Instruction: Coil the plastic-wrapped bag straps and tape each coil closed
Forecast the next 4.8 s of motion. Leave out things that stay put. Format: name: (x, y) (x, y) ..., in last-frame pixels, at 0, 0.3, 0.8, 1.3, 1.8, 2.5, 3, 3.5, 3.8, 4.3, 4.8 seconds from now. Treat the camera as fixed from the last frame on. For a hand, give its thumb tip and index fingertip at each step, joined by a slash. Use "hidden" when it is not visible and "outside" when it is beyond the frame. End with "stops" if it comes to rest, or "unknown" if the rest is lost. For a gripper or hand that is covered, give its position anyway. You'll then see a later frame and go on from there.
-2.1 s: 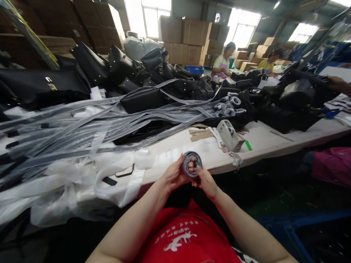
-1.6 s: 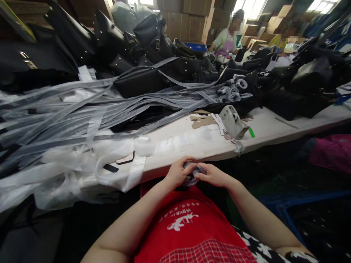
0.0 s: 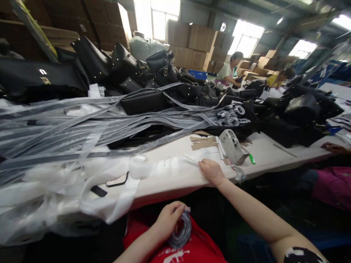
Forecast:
thin paper strip: (191, 160) (188, 166) (188, 165) (187, 163) (191, 152) (198, 141) hidden hidden hidden hidden hidden
brown and white paper strip: hidden hidden hidden hidden hidden hidden hidden (200, 142) (186, 162) (186, 162) (187, 157)
brown paper strip: hidden hidden hidden hidden hidden hidden hidden (200, 142) (186, 162) stops
right hand: (202, 165)/(201, 165) (197, 170)/(196, 171) (197, 168)/(197, 168) (194, 166)/(195, 168) (201, 155)/(200, 155) (205, 144)/(204, 146) (205, 145)/(204, 147) (204, 148)/(204, 149) (193, 169)/(193, 170) (194, 166)/(194, 168) (194, 163)/(195, 163)

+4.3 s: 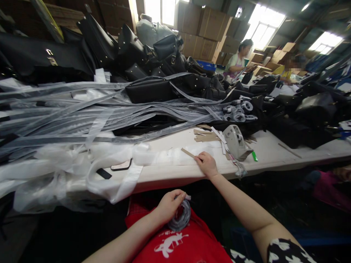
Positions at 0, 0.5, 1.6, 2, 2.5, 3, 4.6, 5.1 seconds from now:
plastic-wrapped bag strap: (180, 215) (180, 213) (179, 223) (182, 226) (181, 229) (181, 227) hidden hidden
brown and white paper strip: (189, 153) (189, 148) (186, 206) (187, 200) (187, 204) (185, 205) hidden hidden
left hand: (187, 193)/(188, 200) (187, 193)/(188, 200) (184, 198)/(186, 206) (187, 206)/(184, 212) (185, 206)/(184, 215) (184, 210)/(180, 205) unknown
right hand: (196, 157)/(196, 159) (197, 155)/(197, 155) (186, 208)/(191, 210) (187, 189)/(189, 205) (190, 192)/(189, 196) (185, 208)/(184, 205) (254, 143)/(253, 149) (254, 151)/(255, 155)

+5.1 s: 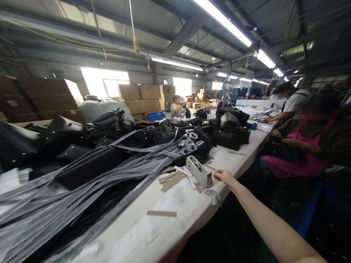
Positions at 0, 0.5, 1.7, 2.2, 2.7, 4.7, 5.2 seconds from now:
plastic-wrapped bag strap: hidden hidden hidden hidden hidden (120, 171) (266, 199)
piece of clear tape: (211, 169) (209, 187) outside hidden hidden hidden hidden
right hand: (211, 174)/(214, 176) (209, 186)/(212, 189) outside unknown

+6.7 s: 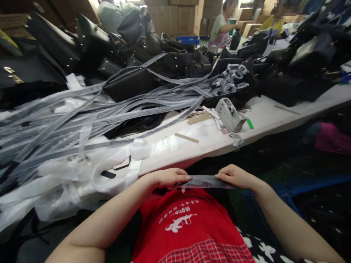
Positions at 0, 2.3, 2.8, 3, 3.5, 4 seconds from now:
plastic-wrapped bag strap: (204, 181) hidden (192, 153) (186, 155) (188, 160) (188, 149)

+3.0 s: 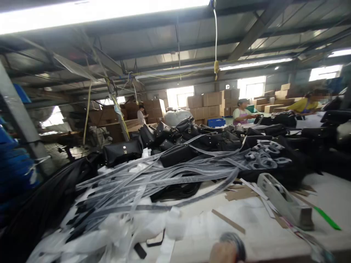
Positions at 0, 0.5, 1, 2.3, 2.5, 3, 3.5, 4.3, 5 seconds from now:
plastic-wrapped bag strap: (233, 246) (237, 258) (235, 237) outside outside outside outside outside outside
brown paper strip: (229, 221) (229, 221) (229, 221) (229, 221) (229, 221) (229, 221) (224, 210) (236, 223) (235, 222)
left hand: (244, 254)/(243, 257) (223, 220)/(237, 249) (243, 244)/(240, 253) outside (237, 262)/outside outside outside outside outside

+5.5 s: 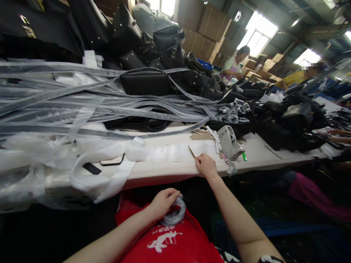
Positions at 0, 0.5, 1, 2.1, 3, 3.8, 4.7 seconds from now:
plastic-wrapped bag strap: (174, 210) (174, 210) (173, 210) (173, 211) (173, 215) (175, 216) (177, 217)
brown paper strip: (192, 153) (191, 153) (192, 154) (192, 152) (213, 147) (180, 202) (182, 202)
left hand: (181, 192)/(181, 198) (180, 191)/(180, 197) (179, 192)/(180, 197) (179, 193)/(180, 198) (179, 195)/(180, 199) (181, 197)/(182, 201) (185, 205)/(180, 207)
right hand: (197, 159)/(197, 161) (196, 159)/(196, 160) (197, 159)/(196, 161) (198, 158)/(197, 159) (215, 154)/(215, 150) (183, 207)/(182, 206) (181, 197)/(185, 200)

